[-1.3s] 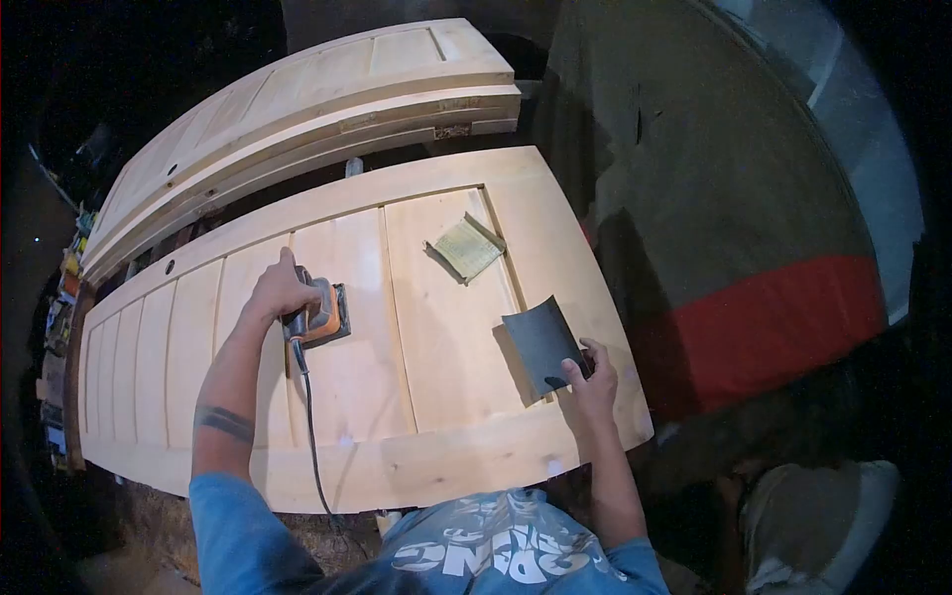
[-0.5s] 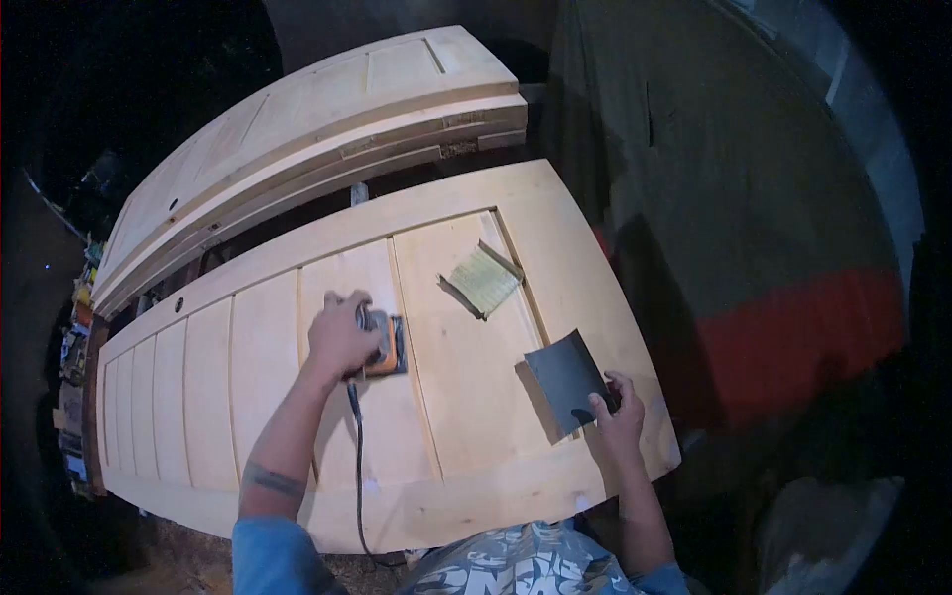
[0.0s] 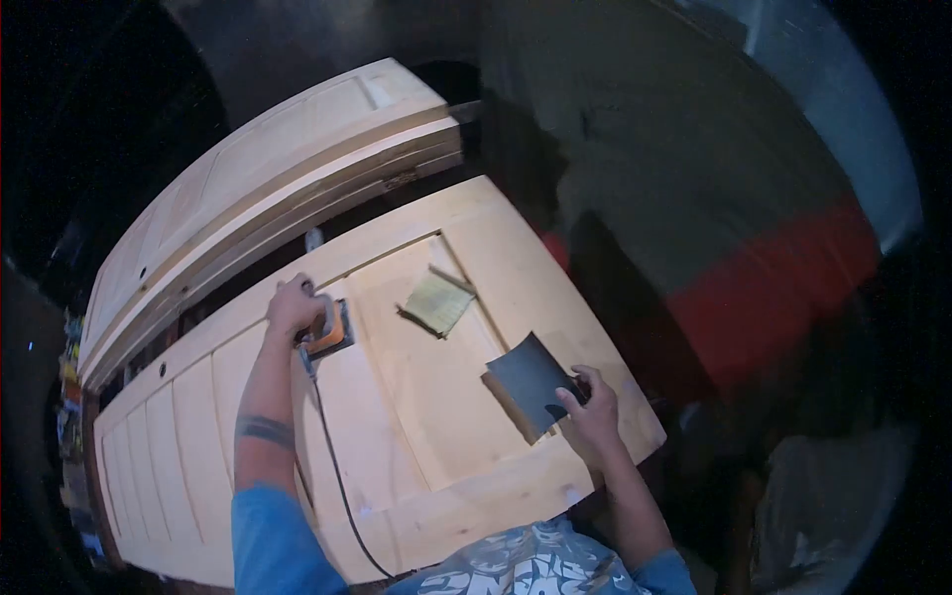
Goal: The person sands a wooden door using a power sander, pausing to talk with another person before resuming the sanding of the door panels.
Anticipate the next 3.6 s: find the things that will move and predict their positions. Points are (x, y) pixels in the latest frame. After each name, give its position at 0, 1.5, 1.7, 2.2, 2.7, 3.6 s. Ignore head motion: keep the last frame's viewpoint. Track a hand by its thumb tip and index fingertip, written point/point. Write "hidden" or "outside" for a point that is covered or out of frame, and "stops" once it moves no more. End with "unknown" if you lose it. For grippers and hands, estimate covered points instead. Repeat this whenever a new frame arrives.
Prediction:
orange and grey power sander: (324, 326) (324, 297) (319, 300) (293, 321) (333, 310) (309, 342)
left hand: (321, 304)/(308, 286) (324, 280)/(309, 258) (319, 282)/(302, 262) (300, 304)/(284, 282) (331, 348)/(321, 326) (300, 331)/(291, 317)
right hand: (555, 394)/(573, 370) (558, 392)/(574, 368) (560, 391)/(575, 368) (546, 392)/(564, 374) (554, 394)/(569, 372) (423, 453)/(412, 416)

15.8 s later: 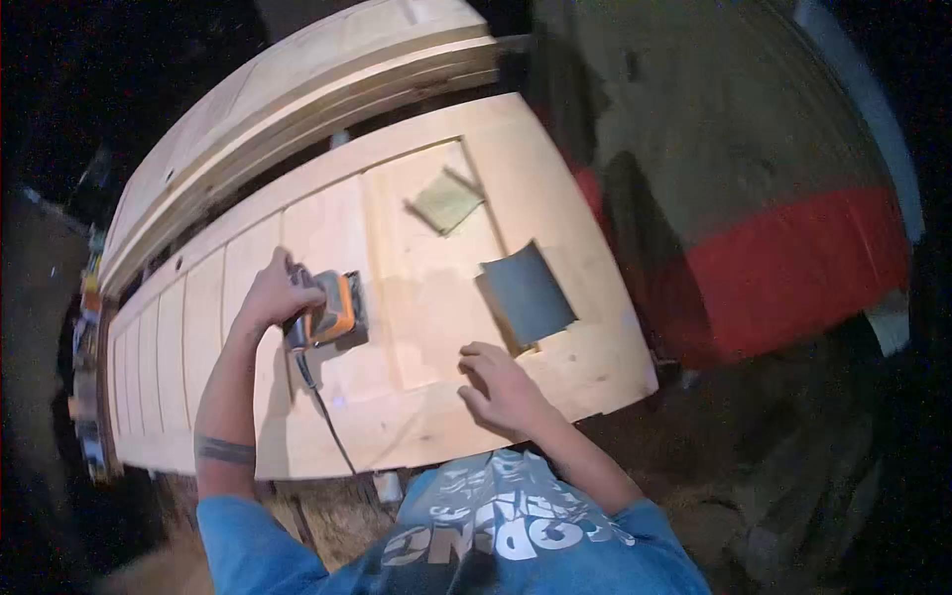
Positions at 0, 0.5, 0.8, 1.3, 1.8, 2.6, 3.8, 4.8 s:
orange and grey power sander: (329, 308) (316, 355) (334, 361) (361, 343) (329, 233) (353, 199) (301, 359) (265, 368)
left hand: (319, 298)/(287, 267) (310, 353)/(289, 323) (325, 365)/(305, 333) (355, 345)/(335, 314) (324, 220)/(310, 202) (353, 183)/(341, 167) (296, 356)/(278, 329) (257, 368)/(244, 340)
right hand: (464, 390)/(465, 366) (429, 392)/(427, 347) (444, 387)/(444, 341) (444, 385)/(445, 338) (443, 382)/(446, 333) (442, 379)/(446, 329) (380, 354)/(367, 315) (326, 289)/(323, 254)

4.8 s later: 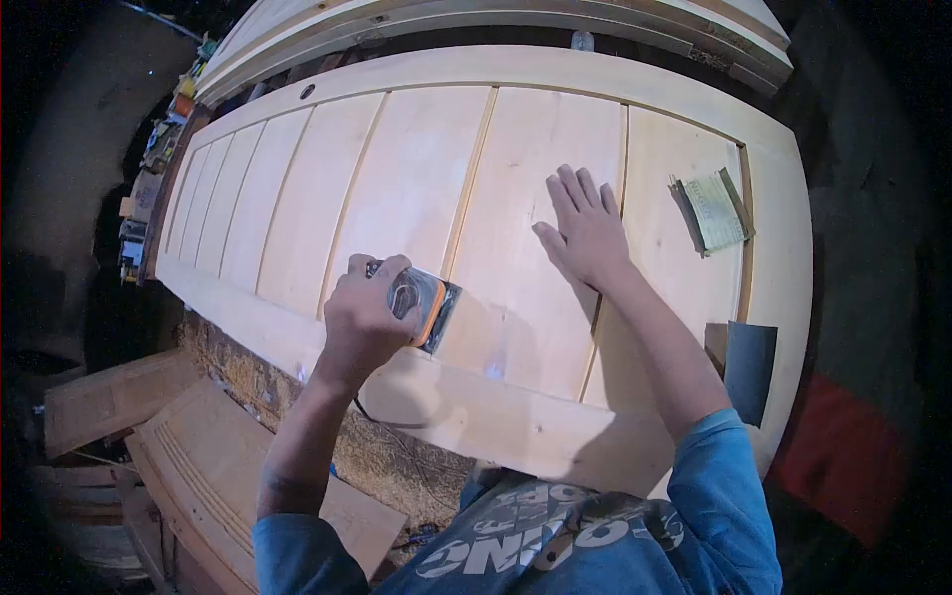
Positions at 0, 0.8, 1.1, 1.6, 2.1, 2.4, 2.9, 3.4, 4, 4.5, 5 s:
orange and grey power sander: (421, 308) (448, 98) (432, 99) (394, 102) (379, 150) (353, 224) (337, 297) (366, 310) (410, 283) (418, 156) (441, 164)
left hand: (407, 302)/(402, 257) (454, 74)/(443, 53) (437, 78)/(429, 57) (400, 83)/(390, 61) (374, 132)/(368, 108) (342, 212)/(336, 182) (326, 291)/(314, 257) (357, 305)/(343, 269) (402, 273)/(391, 238) (413, 138)/(405, 113) (436, 149)/(425, 118)

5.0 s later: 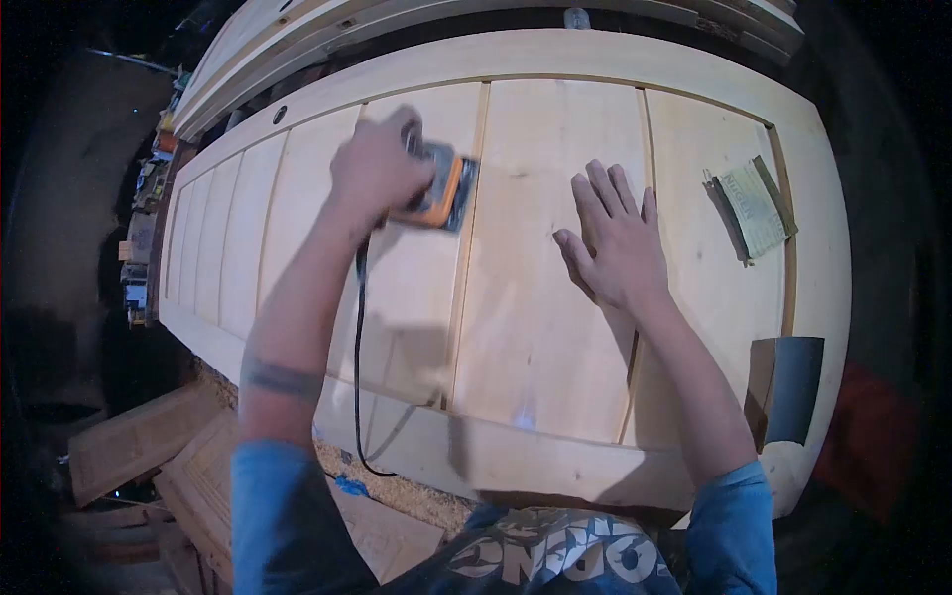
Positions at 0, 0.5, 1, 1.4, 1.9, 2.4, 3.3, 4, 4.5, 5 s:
orange and grey power sander: (434, 186) (432, 242) (444, 103) (381, 113) (442, 102) (527, 94) (560, 276) (553, 363) (603, 161) (489, 380)
left hand: (425, 169)/(407, 132) (421, 221)/(405, 176) (444, 78)/(429, 51) (381, 90)/(366, 66) (444, 79)/(427, 49) (541, 66)/(517, 39) (555, 267)/(543, 209) (545, 357)/(541, 294) (622, 127)/(603, 96) (476, 375)/(451, 317)
right hand: (568, 231)/(587, 175) (570, 229)/(590, 173) (570, 229)/(592, 172) (570, 230)/(590, 173) (569, 228)/(595, 171) (587, 215)/(612, 167) (607, 208)/(609, 158) (647, 321)/(661, 267) (672, 446)/(684, 395) (600, 364)/(622, 298)

